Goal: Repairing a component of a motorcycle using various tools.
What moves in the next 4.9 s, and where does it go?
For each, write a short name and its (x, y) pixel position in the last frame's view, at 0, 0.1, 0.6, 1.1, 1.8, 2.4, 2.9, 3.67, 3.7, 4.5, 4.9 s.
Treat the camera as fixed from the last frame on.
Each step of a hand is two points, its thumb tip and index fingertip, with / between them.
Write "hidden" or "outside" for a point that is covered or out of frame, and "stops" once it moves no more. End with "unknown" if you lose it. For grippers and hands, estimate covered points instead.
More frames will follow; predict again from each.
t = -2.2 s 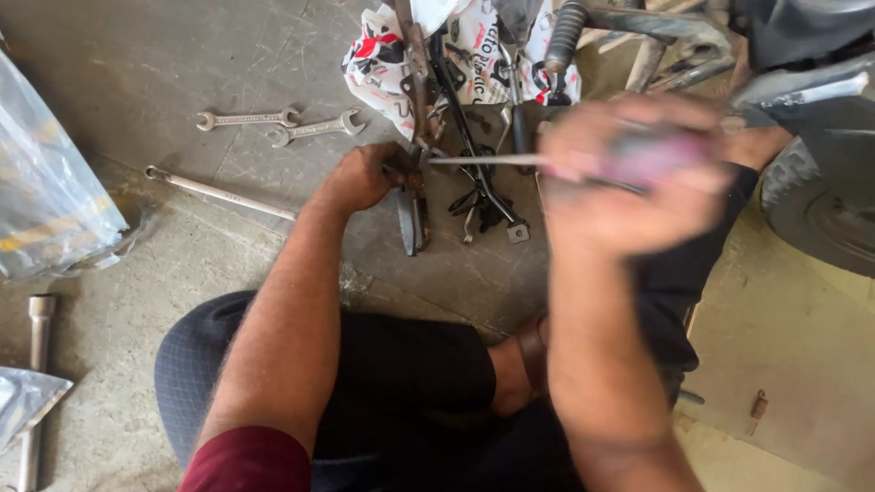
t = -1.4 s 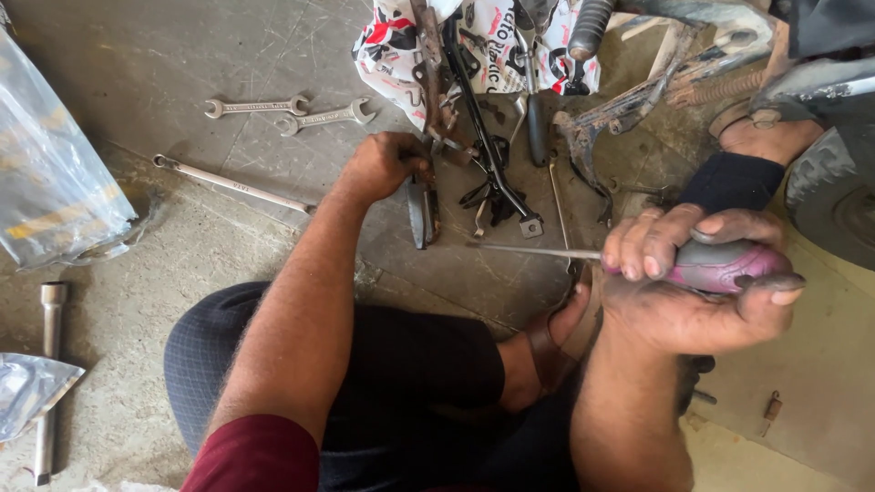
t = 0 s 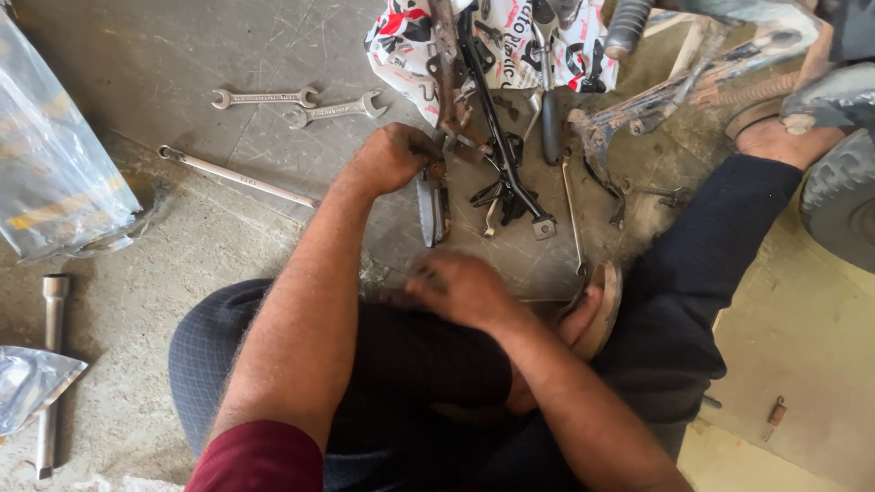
left hand: (421, 161)/(436, 154) (420, 163)/(436, 156) (425, 161)/(433, 142) (426, 164)/(431, 144) (434, 169)/(430, 146) (434, 168)/(427, 147) (432, 161)/(431, 144) (428, 165)/(433, 153) (428, 165)/(433, 154) (433, 162)/(438, 155) (439, 167)/(437, 158)
right hand: (407, 289)/(413, 267) (437, 237)/(439, 225) (445, 182)/(447, 158) (443, 183)/(447, 164) (442, 187)/(447, 148) (442, 185)/(445, 155) (444, 183)/(446, 157) (431, 191)/(454, 155) (427, 194)/(456, 154) (417, 201)/(456, 159) (416, 200)/(456, 158)

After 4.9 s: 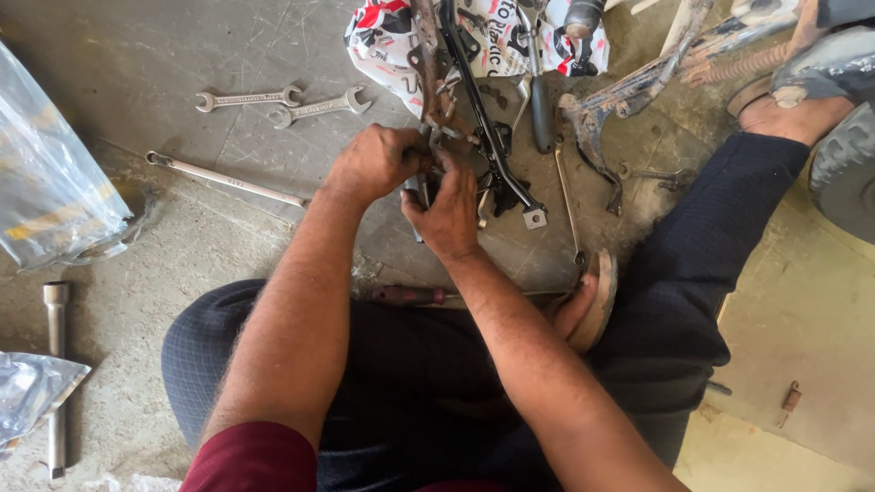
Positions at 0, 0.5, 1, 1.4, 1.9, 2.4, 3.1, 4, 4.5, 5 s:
left hand: (423, 160)/(421, 151) (422, 155)/(419, 143) (412, 146)/(419, 139) (396, 138)/(402, 117) (400, 133)/(397, 115) stops
right hand: (403, 196)/(441, 150) (405, 196)/(442, 148) (403, 197)/(442, 150) (413, 157)/(433, 160) (439, 154)/(437, 154) (415, 145)/(429, 152) (417, 167)/(420, 147) (418, 148)/(416, 151) (421, 150)/(423, 146) (427, 158)/(418, 142)

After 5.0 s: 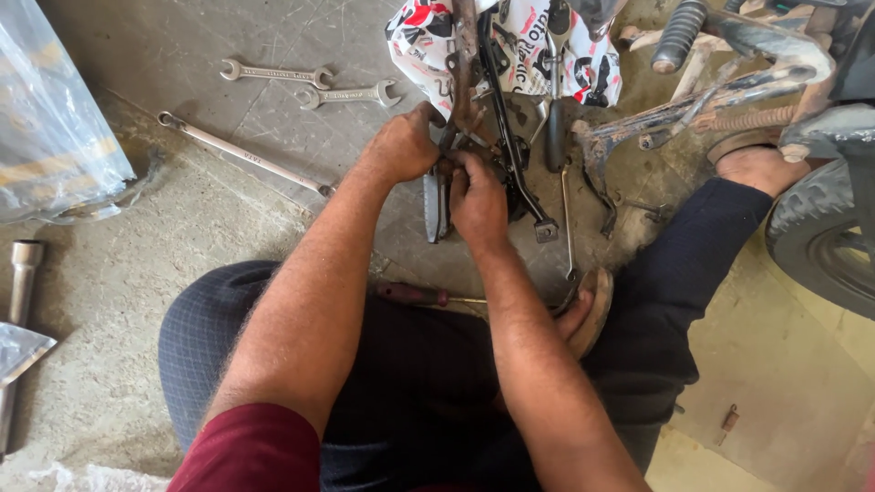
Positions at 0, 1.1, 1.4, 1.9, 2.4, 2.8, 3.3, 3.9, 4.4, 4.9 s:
silver open-ended wrench: (347, 96) (347, 96) (347, 96) (347, 96) (347, 96) (347, 96) (347, 96) (355, 102) (460, 181) (488, 143)
left hand: (436, 147)/(433, 119) (436, 142)/(436, 119) (436, 147)/(437, 120) (431, 139)/(434, 120) (430, 140)/(433, 121) (444, 142)/(433, 125) (419, 135)/(427, 120) (371, 119)/(366, 96) (450, 159)/(443, 145) (305, 9)/(307, 5)
right hand: (459, 170)/(452, 154) (451, 154)/(456, 155) (445, 154)/(455, 158) (443, 153)/(454, 158) (443, 157)/(454, 160) (445, 158)/(452, 158) (458, 171)/(459, 150) (492, 225)/(494, 210) (463, 210)/(459, 201) (491, 149)/(495, 146)

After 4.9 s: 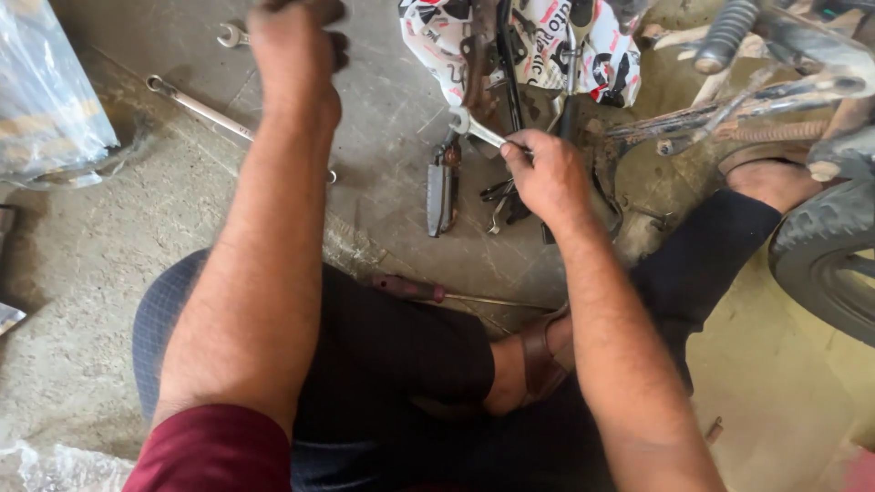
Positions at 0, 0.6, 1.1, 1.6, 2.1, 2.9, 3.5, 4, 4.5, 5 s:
silver open-ended wrench: (500, 142) (491, 143) (487, 143) (477, 147) (474, 152) (470, 167) (469, 149) (468, 147) (476, 146) (469, 157)
left hand: outside outside (332, 5)/(322, 0) (334, 5)/(326, 6) (333, 8)/(328, 7) (337, 13)/(333, 15) (331, 9)/(331, 21) stops
right hand: (504, 148)/(508, 145) (497, 152)/(500, 147) (486, 153)/(488, 146) (483, 155)/(487, 145) (480, 163)/(484, 149) (478, 181)/(482, 174) (472, 159)/(477, 153) (466, 152)/(473, 150) (475, 151)/(483, 151) (471, 161)/(478, 156)

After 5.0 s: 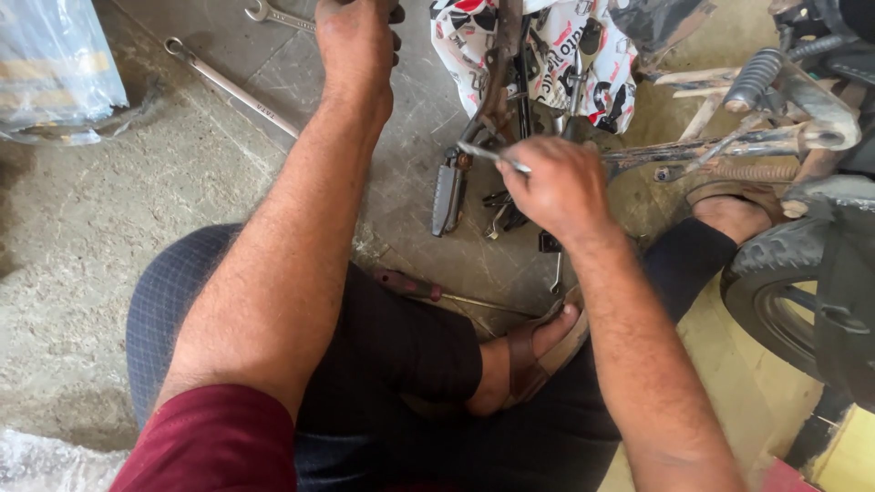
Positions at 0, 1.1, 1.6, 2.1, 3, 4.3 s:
silver open-ended wrench: (503, 161) (525, 179) (536, 217) (537, 219) (524, 224) (493, 224)
left hand: outside/(382, 2) (438, 47)/(440, 44) (464, 153)/(464, 144) (462, 154)/(465, 148) (467, 155)/(465, 145) (462, 160)/(454, 140)
right hand: (500, 165)/(507, 162) (524, 186)/(528, 181) (549, 236)/(548, 220) (549, 238)/(547, 224) (530, 238)/(527, 226) (495, 237)/(493, 227)

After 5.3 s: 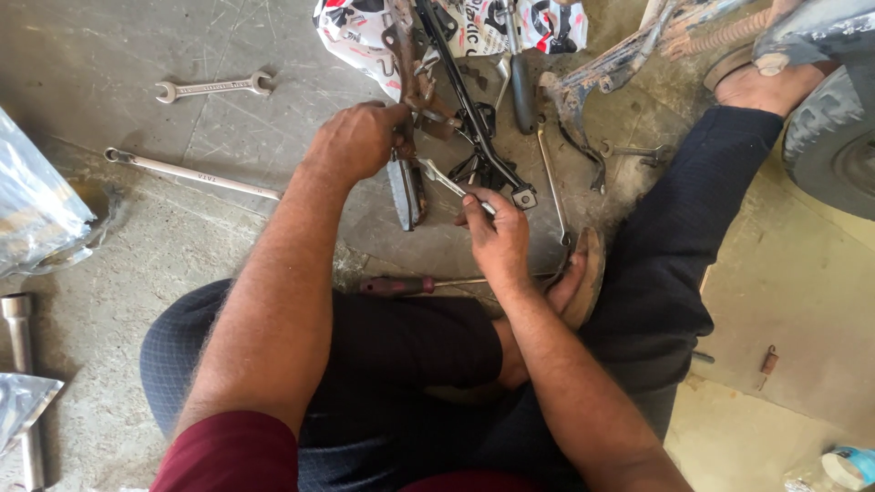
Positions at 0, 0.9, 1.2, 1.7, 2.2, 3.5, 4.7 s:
silver open-ended wrench: (461, 191) (460, 192) (457, 194) (459, 194) (467, 190) (460, 187) (436, 187)
left hand: (384, 131)/(405, 123) (400, 149)/(403, 137) (403, 152)/(399, 138) (400, 158)/(398, 135) (392, 150)/(402, 142) (400, 142)/(392, 115) (406, 156)/(395, 118)
right hand: (465, 200)/(463, 193) (465, 200)/(462, 192) (463, 203)/(461, 195) (463, 203)/(461, 194) (472, 199)/(469, 188) (468, 201)/(466, 187) (437, 201)/(433, 194)

